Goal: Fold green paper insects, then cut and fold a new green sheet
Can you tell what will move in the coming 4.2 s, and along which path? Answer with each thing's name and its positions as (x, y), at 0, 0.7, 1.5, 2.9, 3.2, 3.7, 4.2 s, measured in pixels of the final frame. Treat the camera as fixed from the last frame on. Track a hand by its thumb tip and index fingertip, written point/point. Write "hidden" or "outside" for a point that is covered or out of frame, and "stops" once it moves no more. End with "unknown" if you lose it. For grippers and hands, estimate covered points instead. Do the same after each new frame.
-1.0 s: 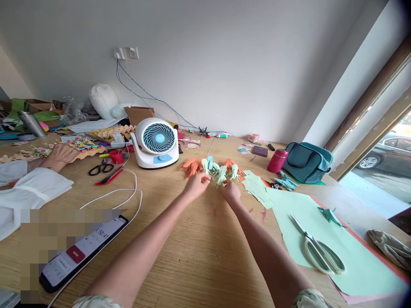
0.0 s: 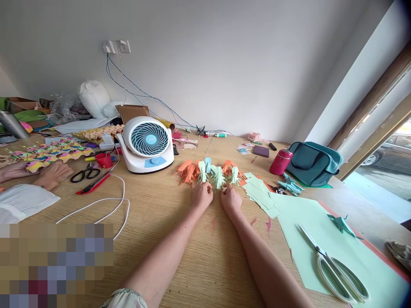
left hand: (209, 190)/(211, 190) (214, 205)/(217, 205) (219, 215)/(214, 201) stops
right hand: (223, 191)/(223, 188) (227, 207)/(225, 208) (225, 212)/(237, 203) (225, 222)/(236, 209) (224, 221)/(236, 209) unknown

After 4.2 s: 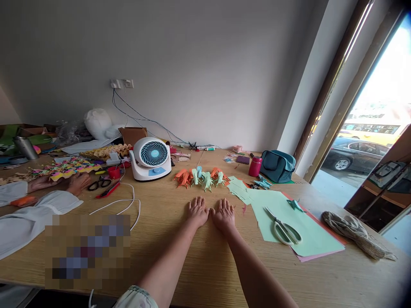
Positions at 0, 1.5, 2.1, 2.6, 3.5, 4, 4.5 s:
white-handled scissors: (283, 228) (288, 225) (290, 221) (306, 227) (305, 226) (306, 236) (306, 236)
light green paper sheet: (283, 214) (283, 214) (277, 213) (281, 217) (290, 231) (241, 231) (239, 241)
left hand: (207, 208)/(204, 199) (283, 242)/(273, 222) (277, 241)/(278, 243) (273, 238)/(276, 243) (266, 218)/(264, 220) (228, 234)/(223, 236) (212, 217)/(217, 216)
right hand: (212, 208)/(221, 200) (285, 219)/(289, 222) (291, 222)/(293, 224) (306, 226)/(309, 229) (310, 223)/(308, 224) (270, 245)/(265, 255) (258, 236)/(253, 238)

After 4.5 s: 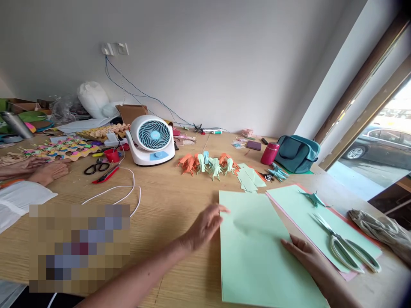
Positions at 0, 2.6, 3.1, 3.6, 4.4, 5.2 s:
light green paper sheet: (258, 248) (236, 253) (232, 243) (234, 241) (227, 227) (230, 225)
left hand: (225, 219)/(230, 215) (221, 214)/(213, 227) (214, 207)/(200, 215) (214, 207)/(200, 213) (204, 195)/(202, 200) (198, 198)/(201, 195)

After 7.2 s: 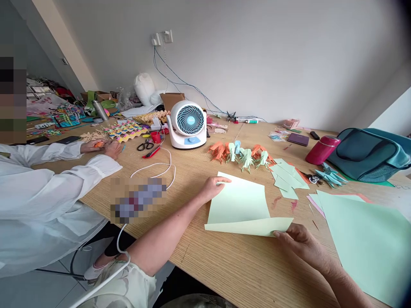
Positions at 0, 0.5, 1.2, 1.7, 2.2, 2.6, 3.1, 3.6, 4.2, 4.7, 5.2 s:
light green paper sheet: (241, 208) (248, 210) (254, 207) (256, 207) (259, 215) stops
left hand: (223, 186)/(231, 182) (232, 183)/(236, 184) (233, 183)/(228, 193) (235, 184)/(230, 194) (238, 190)/(231, 196) (238, 189)/(230, 193) (238, 189)/(229, 191) (238, 189)/(229, 189) (240, 187)/(235, 189) (240, 187)/(233, 192) (238, 187)/(229, 194)
right hand: (273, 236)/(277, 243) (277, 220)/(279, 235) (279, 212)/(278, 223) (288, 209)/(283, 212) (287, 207)/(283, 211) (284, 208)/(288, 218) (287, 209)/(288, 209) (290, 207)/(290, 199) (290, 208)/(288, 208) (291, 207)/(285, 206) (290, 207)/(284, 205)

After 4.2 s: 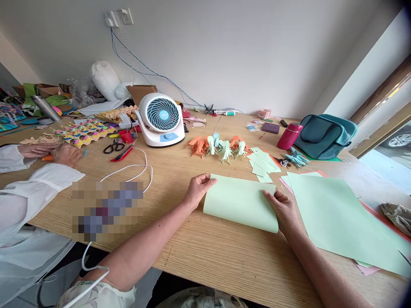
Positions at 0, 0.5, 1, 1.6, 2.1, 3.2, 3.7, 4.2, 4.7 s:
light green paper sheet: (241, 202) (239, 203) (239, 203) (239, 203) (239, 202) (239, 203) (239, 205) (238, 204) (235, 211)
left hand: (219, 181)/(215, 182) (218, 180)/(213, 186) (217, 181)/(210, 188) (217, 180)/(210, 187) (217, 180)/(208, 187) (217, 180)/(207, 188) (217, 183)/(208, 188) (217, 182)/(207, 187) (215, 186)/(207, 191)
right hand: (264, 192)/(264, 193) (265, 191)/(261, 191) (264, 192)/(260, 191) (266, 191)/(262, 194) (267, 190)/(266, 198) (266, 191)/(264, 199) (263, 192)/(265, 202) (264, 192)/(263, 201) (257, 196)/(268, 206)

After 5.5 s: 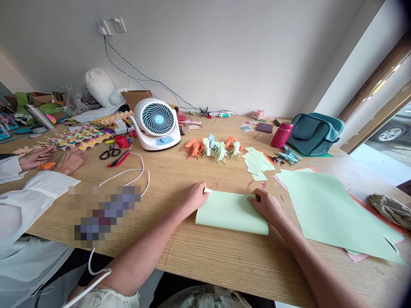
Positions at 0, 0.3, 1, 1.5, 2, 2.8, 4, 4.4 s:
left hand: (207, 192)/(207, 194) (208, 192)/(208, 186) (224, 200)/(224, 201) (233, 205)/(227, 205) (228, 204)/(227, 206) (225, 202)/(226, 206) (233, 218)/(232, 203) (231, 220)/(231, 198)
right hand: (251, 197)/(256, 201) (251, 198)/(254, 198) (252, 197)/(249, 198) (254, 197)/(248, 198) (242, 204)/(237, 203) (230, 224)/(228, 224) (236, 200)/(227, 193) (235, 202)/(226, 192)

